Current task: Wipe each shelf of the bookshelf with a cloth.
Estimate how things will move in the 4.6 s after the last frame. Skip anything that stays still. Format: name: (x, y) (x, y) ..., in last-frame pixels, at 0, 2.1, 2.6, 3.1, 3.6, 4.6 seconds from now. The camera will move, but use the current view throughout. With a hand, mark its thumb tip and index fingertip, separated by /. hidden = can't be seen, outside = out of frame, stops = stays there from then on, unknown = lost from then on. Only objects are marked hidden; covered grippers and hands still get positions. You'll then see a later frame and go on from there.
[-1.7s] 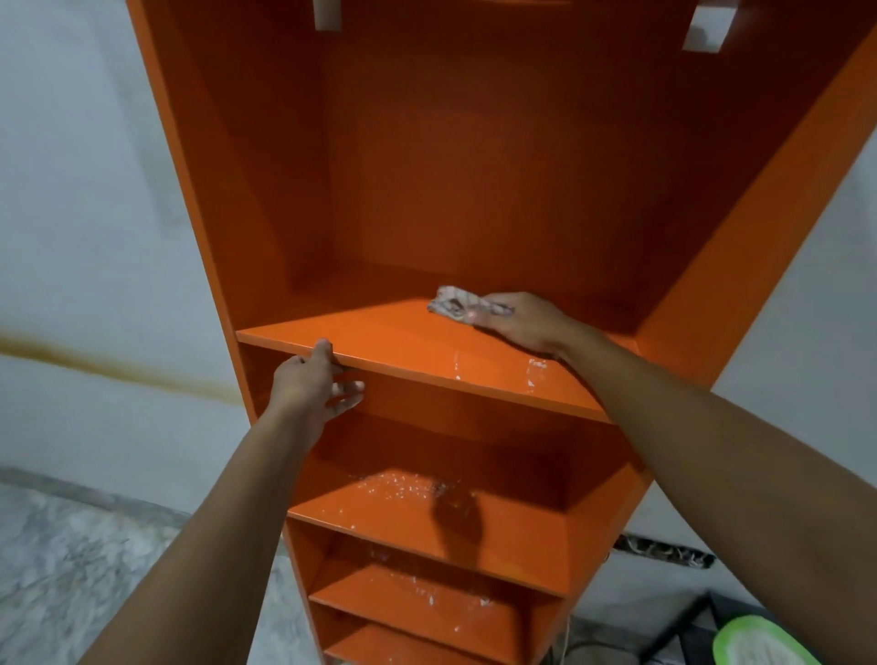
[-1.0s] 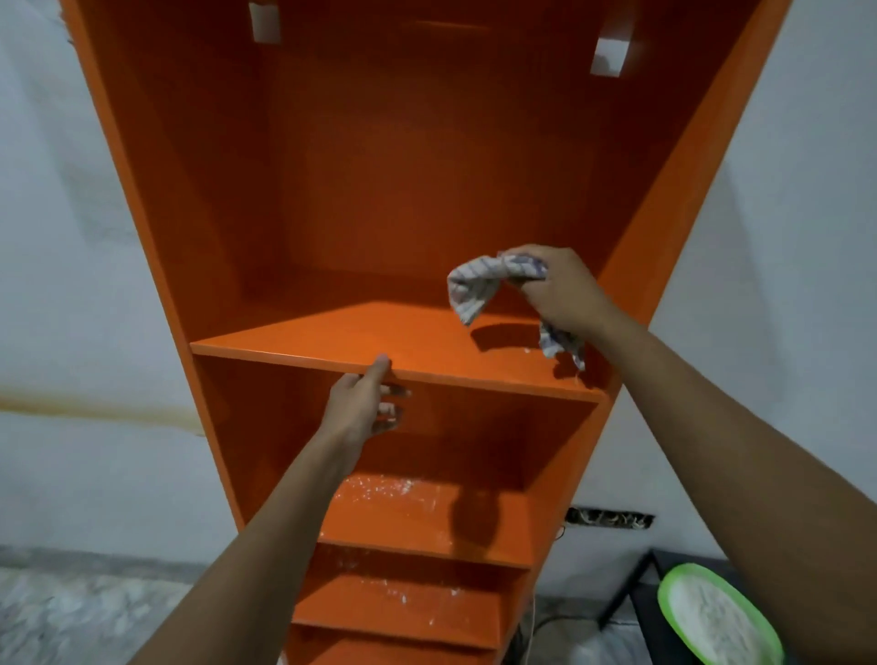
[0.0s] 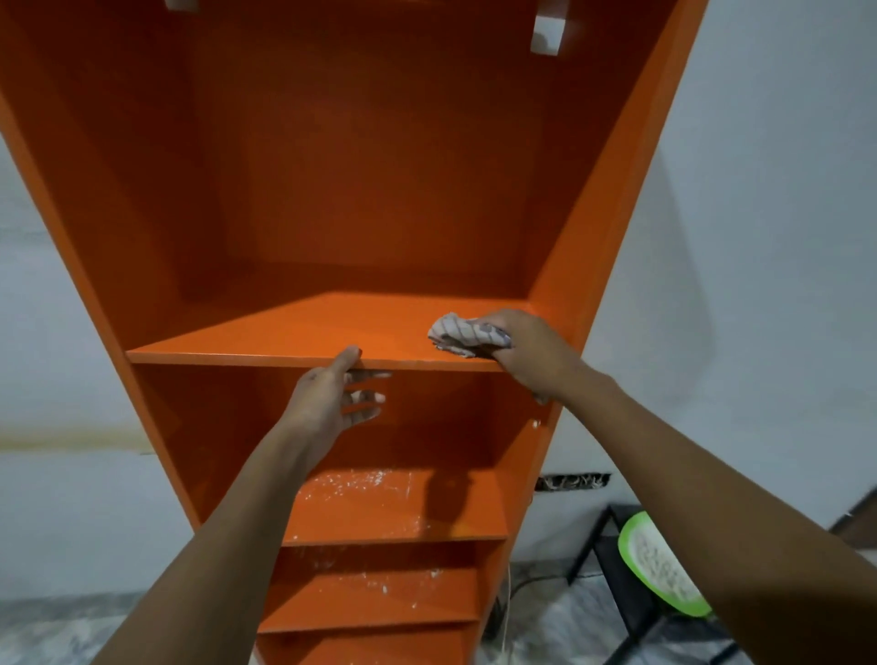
striped white cloth: (466, 335) (492, 275) (491, 305) (476, 340) (485, 319) (180, 389)
left hand: (358, 346)/(378, 364) (349, 347)/(366, 359) (350, 347)/(362, 357) (349, 347)/(363, 357) (302, 344)/(325, 372) (61, 299)/(113, 303)
right hand: (496, 347)/(474, 334) (478, 275)/(491, 260) (507, 309)/(498, 299) (493, 354)/(474, 327) (487, 277)/(474, 264) (189, 375)/(141, 366)

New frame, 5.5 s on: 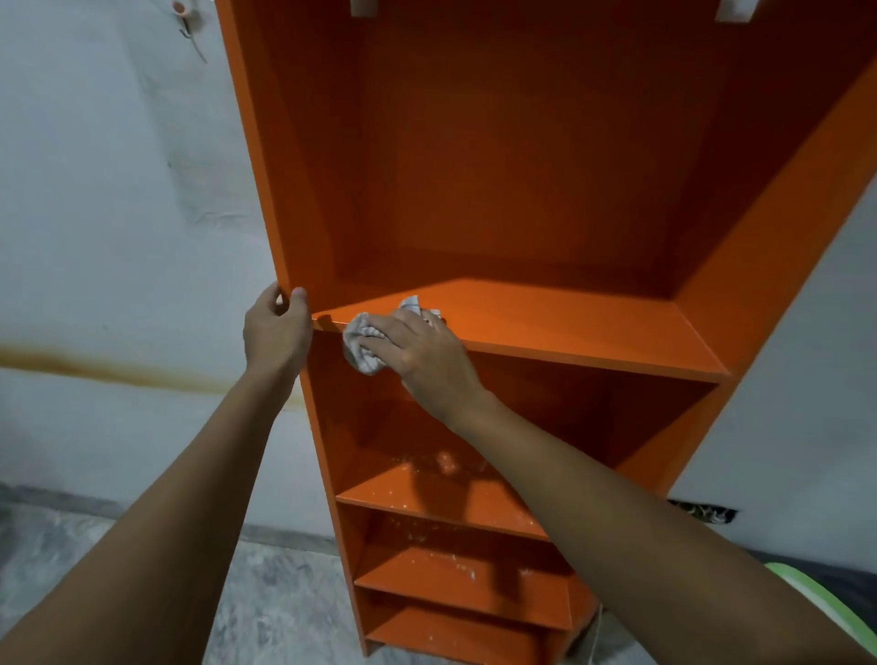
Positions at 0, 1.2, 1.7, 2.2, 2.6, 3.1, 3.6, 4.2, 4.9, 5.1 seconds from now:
striped white cloth: (375, 339) (485, 455) (431, 433) (376, 417) (350, 497) (416, 471) (413, 435) (437, 480) (459, 503) (454, 585)
left hand: (294, 281)/(291, 276) (329, 367)/(282, 351) (330, 431)/(333, 421) (331, 429)/(333, 418) (331, 431)/(334, 427) (338, 460)/(344, 460) (333, 479)/(341, 477) (354, 492)/(356, 496) (383, 500)/(396, 502) (386, 502)/(400, 503)
right hand: (399, 348)/(374, 340) (511, 440)/(480, 412) (435, 414)/(439, 396) (374, 414)/(378, 404) (367, 499)/(362, 489) (413, 464)/(409, 450) (412, 441)/(408, 427) (435, 474)/(428, 468) (472, 507)/(457, 494) (470, 575)/(447, 569)

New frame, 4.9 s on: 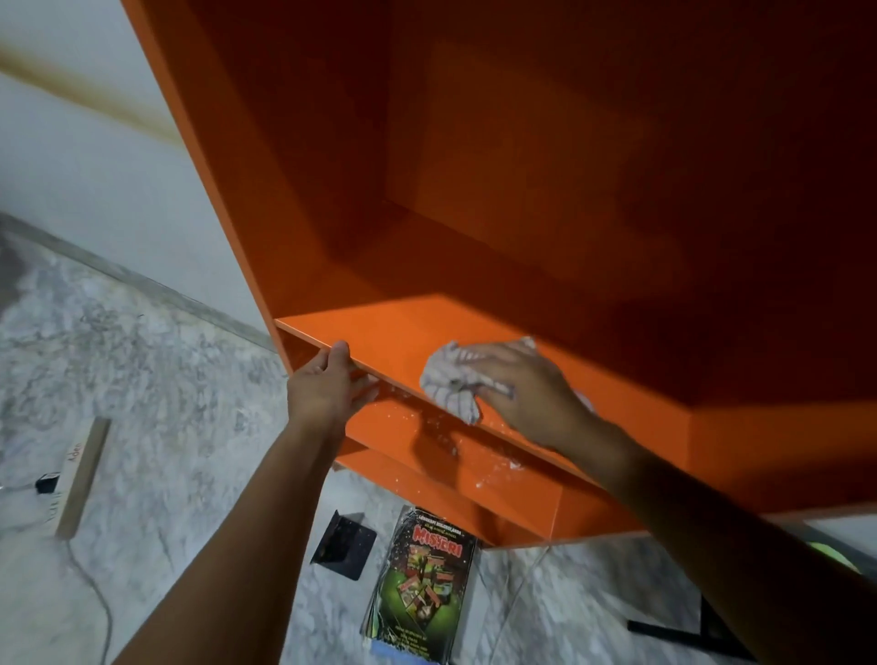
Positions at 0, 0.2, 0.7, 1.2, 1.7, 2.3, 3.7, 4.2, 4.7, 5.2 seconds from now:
striped white cloth: (456, 378) (412, 495) (408, 291) (553, 360) (599, 310) (550, 435) (648, 343) (515, 549) (646, 494) (424, 385)
left hand: (342, 344)/(363, 351) (345, 347)/(366, 355) (360, 361)/(379, 367) (410, 380)/(420, 389) (431, 389)/(435, 401) (438, 388)/(434, 395) (439, 389)/(439, 397) (439, 388)/(441, 400) (412, 378)/(403, 392) (258, 307)/(294, 302)
right hand: (474, 390)/(458, 366) (441, 488)/(408, 471) (428, 299)/(411, 285) (576, 347)/(557, 345) (611, 321)/(611, 306) (570, 427)/(563, 396) (662, 352)/(665, 316) (566, 585)/(545, 546) (641, 518)/(696, 498) (420, 420)/(437, 382)

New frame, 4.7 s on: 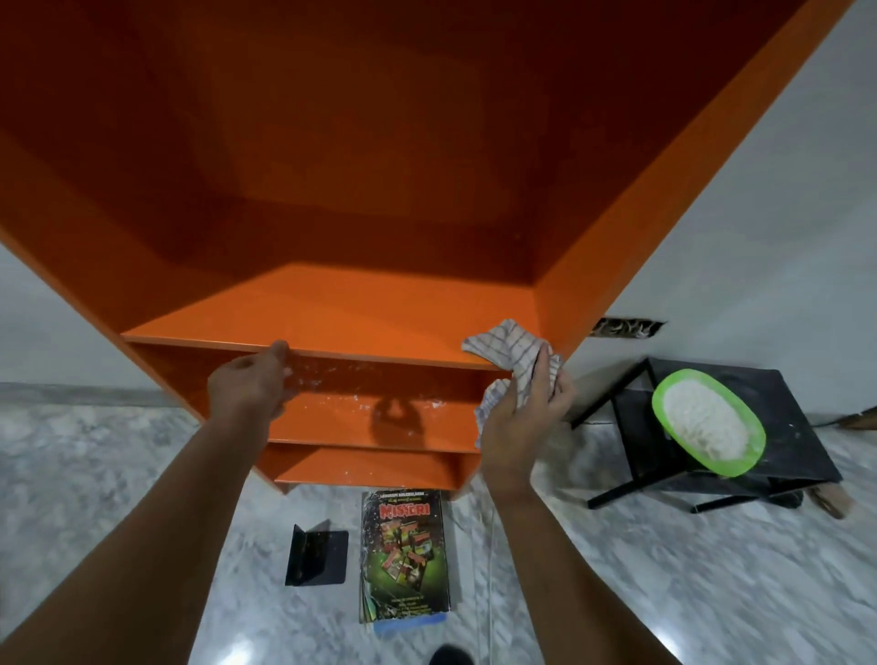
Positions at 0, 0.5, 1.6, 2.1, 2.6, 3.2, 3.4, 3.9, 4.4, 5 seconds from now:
striped white cloth: (511, 359) (300, 344) (331, 412) (286, 339) (246, 410) (313, 346) (304, 358) (288, 489) (361, 345) (332, 462)
left hand: (284, 340)/(282, 359) (83, 318)/(127, 304) (188, 382)/(192, 374) (194, 385)/(193, 371) (193, 384)/(188, 365) (212, 405)/(214, 399) (212, 404)/(205, 391) (216, 405)/(203, 392) (217, 406)/(205, 391) (265, 439)/(254, 439)
right hand: (514, 379)/(544, 345) (311, 379)/(309, 335) (332, 372)/(322, 385) (293, 344)/(294, 330) (258, 415)/(250, 409) (317, 341)/(305, 332) (317, 366)/(319, 372) (304, 472)/(284, 472) (365, 351)/(371, 345) (362, 452)/(334, 448)

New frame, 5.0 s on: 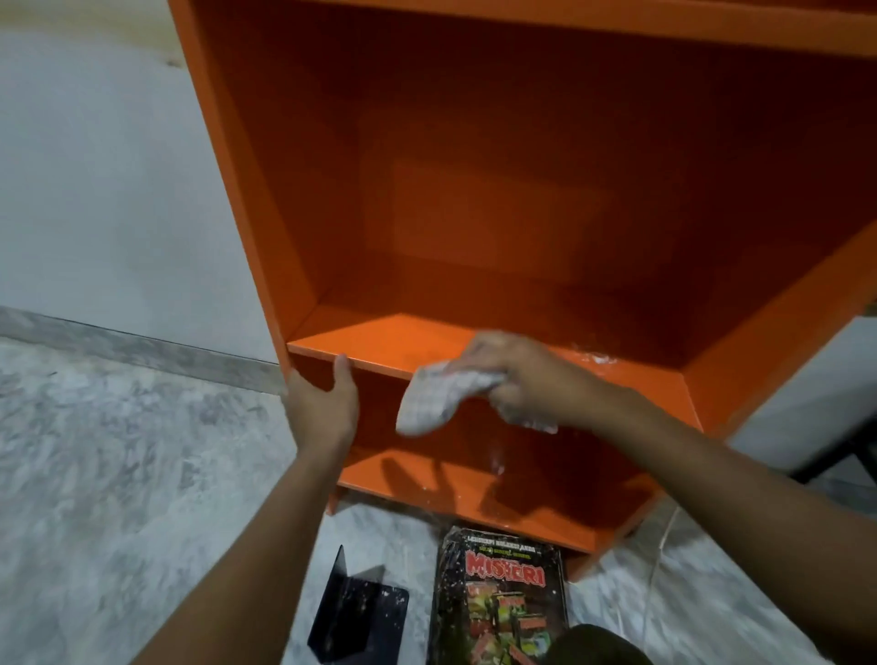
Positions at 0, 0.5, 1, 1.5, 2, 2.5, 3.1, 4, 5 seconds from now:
striped white cloth: (438, 395) (547, 293) (491, 487) (586, 292) (585, 405) (674, 417) (387, 353) (427, 422) (330, 509)
left hand: (340, 350)/(322, 362) (378, 357)/(380, 367) (379, 361)/(379, 360) (380, 357)/(380, 360) (382, 357)/(382, 358) (366, 358)/(363, 371) (256, 327)/(286, 313) (316, 395)/(318, 399) (316, 395)/(319, 398)
right hand: (491, 384)/(444, 373) (557, 308)/(547, 298) (531, 468)/(494, 455) (603, 299)/(603, 279) (625, 446)/(598, 415) (668, 456)/(694, 423) (384, 386)/(392, 362) (432, 403)/(426, 388) (342, 504)/(347, 507)

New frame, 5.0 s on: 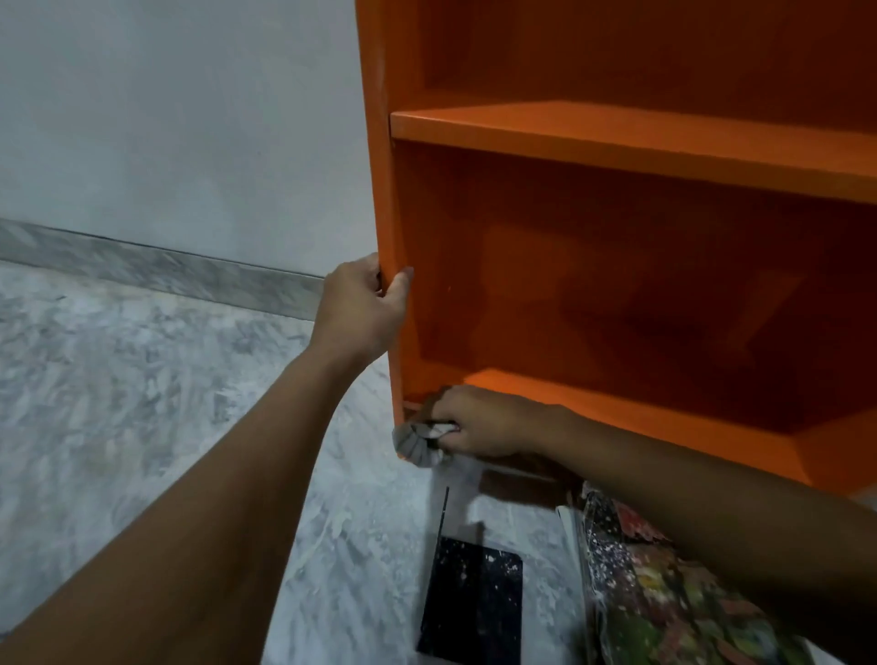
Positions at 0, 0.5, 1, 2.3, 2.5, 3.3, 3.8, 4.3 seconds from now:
striped white cloth: (422, 440) (554, 339) (503, 376) (583, 435) (595, 532) (669, 430) (713, 385) (736, 472)
left hand: (412, 257)/(413, 267) (407, 341)/(412, 350) (407, 347)/(404, 347) (503, 427)/(502, 431) (504, 429)/(503, 432) (507, 428)/(507, 435) (515, 432)/(515, 437) (515, 437)/(507, 432)
right hand: (439, 434)/(445, 438) (541, 332)/(537, 329) (504, 379)/(494, 367) (598, 442)/(577, 418) (622, 523)/(584, 507) (675, 447)/(661, 419) (750, 397)/(720, 379) (784, 516)/(763, 463)

